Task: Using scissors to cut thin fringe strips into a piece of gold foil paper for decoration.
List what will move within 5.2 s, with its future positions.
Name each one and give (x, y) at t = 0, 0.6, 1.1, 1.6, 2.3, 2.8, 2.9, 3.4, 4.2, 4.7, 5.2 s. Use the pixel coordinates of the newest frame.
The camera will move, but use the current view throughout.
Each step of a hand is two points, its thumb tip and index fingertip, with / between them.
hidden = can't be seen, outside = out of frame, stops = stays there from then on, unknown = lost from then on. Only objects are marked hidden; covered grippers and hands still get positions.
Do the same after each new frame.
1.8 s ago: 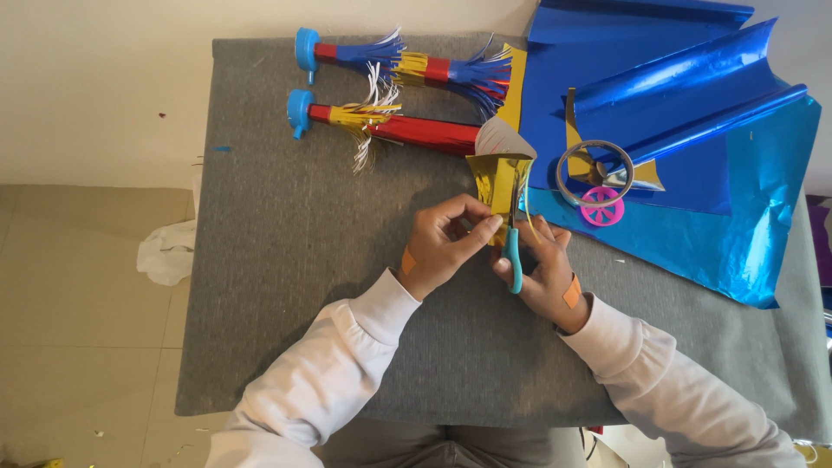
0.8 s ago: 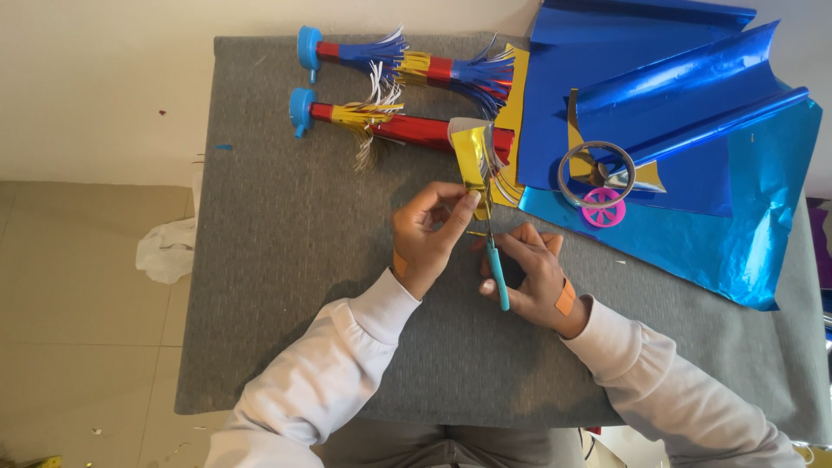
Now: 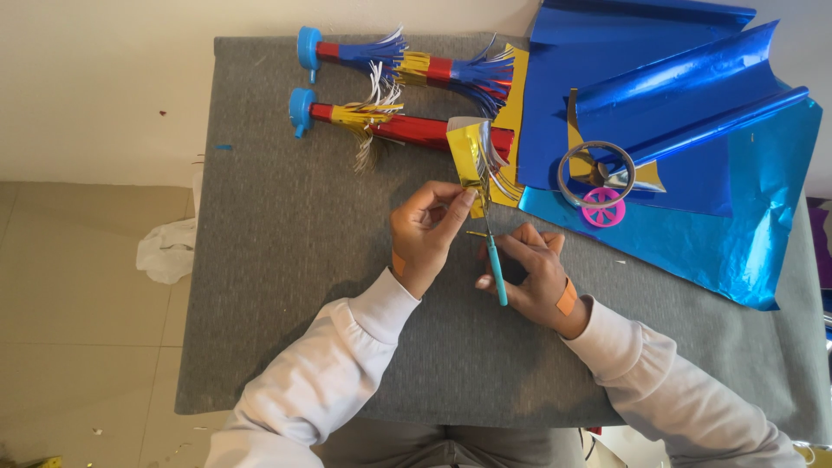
fringed gold foil piece: (471, 155) (470, 153) (484, 162) (483, 160) (496, 163) (494, 163) (494, 167) (488, 174) stops
left hand: (474, 192)/(471, 197) (473, 193)/(469, 185) (489, 203)/(482, 184) (487, 202)/(480, 182) (496, 213)/(492, 191) (497, 213)/(492, 192) (489, 203)/(487, 188) (482, 202)/(480, 207) (481, 198)/(479, 202) (485, 206)/(481, 212) (484, 204)/(481, 211)
right hand: (475, 288)/(482, 256) (477, 280)/(485, 255) (484, 282)/(486, 255) (482, 281)/(487, 255) (490, 275)/(495, 252) (486, 272)/(496, 254) (484, 274)/(488, 253) (488, 283)/(494, 257) stops

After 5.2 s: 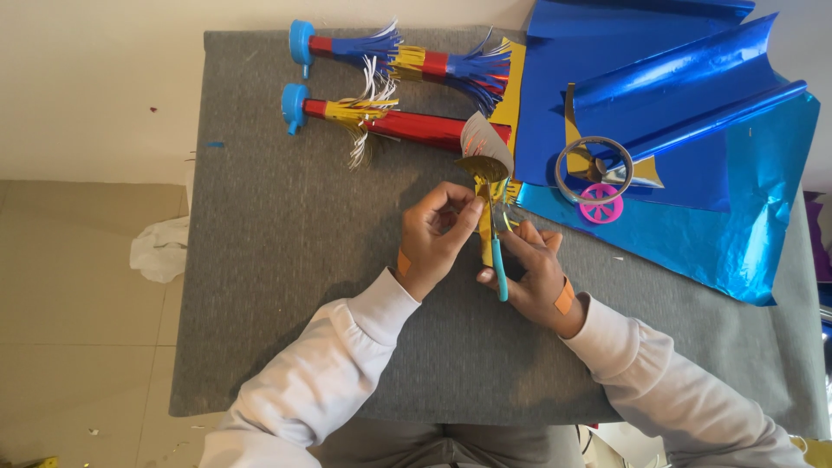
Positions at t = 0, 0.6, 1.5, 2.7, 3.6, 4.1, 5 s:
fringed gold foil piece: (486, 174) (490, 171) (469, 150) (469, 149) (478, 148) (483, 151) (478, 160)
left hand: (481, 200)/(478, 208) (487, 199)/(481, 205) (469, 191)/(468, 196) (473, 191)/(472, 195) (479, 196)/(473, 174) (486, 202)/(480, 176) (478, 193)/(471, 176)

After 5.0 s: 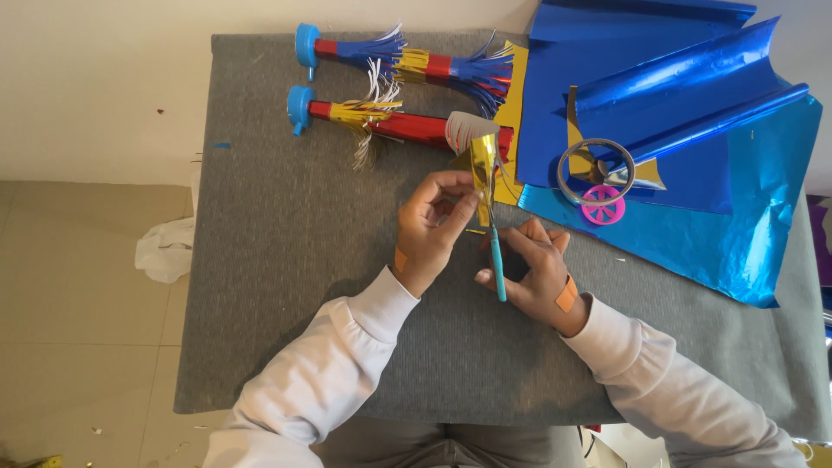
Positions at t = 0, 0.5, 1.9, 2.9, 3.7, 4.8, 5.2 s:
left hand: (481, 194)/(474, 177) (482, 194)/(475, 179) (473, 189)/(473, 184) (482, 200)/(479, 204) (491, 207)/(488, 212) (473, 193)/(474, 195) (471, 191)/(470, 191)

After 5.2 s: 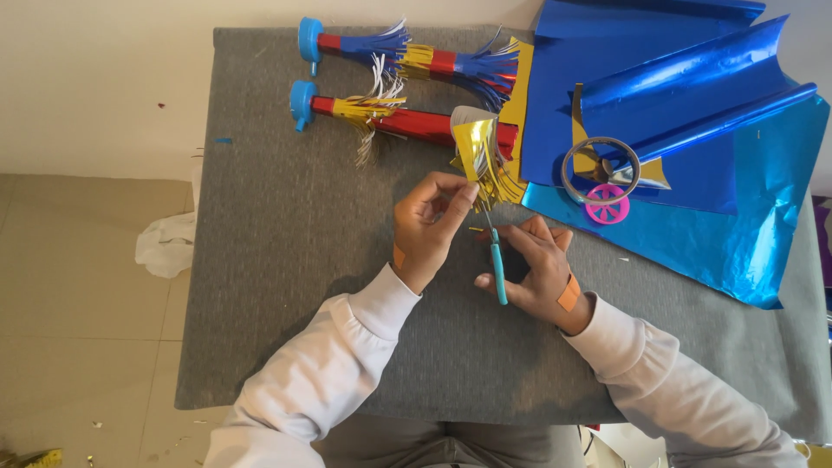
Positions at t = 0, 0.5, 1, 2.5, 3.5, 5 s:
left hand: (475, 189)/(474, 189) (478, 189)/(477, 191) (473, 186)/(473, 188) (465, 176)/(467, 178) stops
right hand: (477, 289)/(489, 239) (478, 283)/(488, 238) (475, 277)/(489, 239) (476, 273)/(491, 238) (473, 276)/(492, 234) (475, 269)/(494, 236)

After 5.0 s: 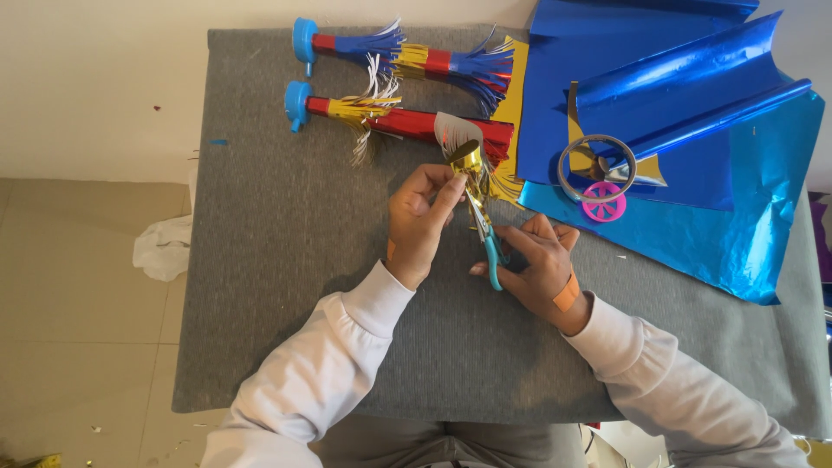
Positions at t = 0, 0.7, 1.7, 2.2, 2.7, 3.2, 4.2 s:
teal-handled scissors: (487, 234) (488, 250) (491, 251) (492, 251) (490, 246) (486, 244) (499, 241)
left hand: (463, 179)/(463, 182) (466, 179)/(461, 188) (464, 178)/(461, 183) (468, 181)/(466, 185) (465, 179)/(466, 183) (458, 174)/(459, 176) (485, 201)/(482, 206)
right hand: (473, 269)/(492, 235) (476, 291)/(483, 264) (482, 292)/(479, 263) (481, 293)/(483, 272) (478, 288)/(487, 271) (476, 287)/(483, 265) (482, 277)/(486, 255)

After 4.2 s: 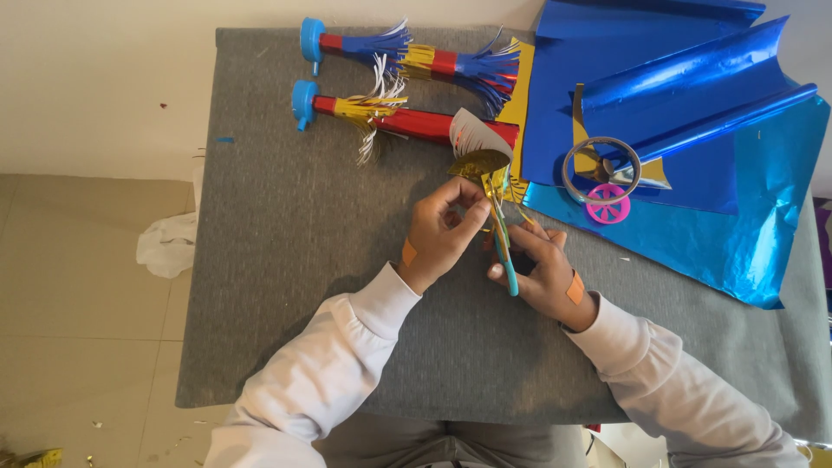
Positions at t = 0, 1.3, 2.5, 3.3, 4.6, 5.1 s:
fringed gold foil piece: (485, 168) (487, 169) (492, 170) (492, 169) (469, 147) (462, 144)
left hand: (488, 202)/(485, 206) (487, 208)/(486, 210) (492, 217)/(489, 219) (492, 214)/(491, 218) (469, 181)/(467, 193) (469, 179)/(463, 192)
right hand: (484, 277)/(489, 256) (483, 276)/(491, 260) (489, 278)/(494, 253) (493, 273)/(496, 251) (482, 301)/(477, 258) (488, 293)/(479, 261)

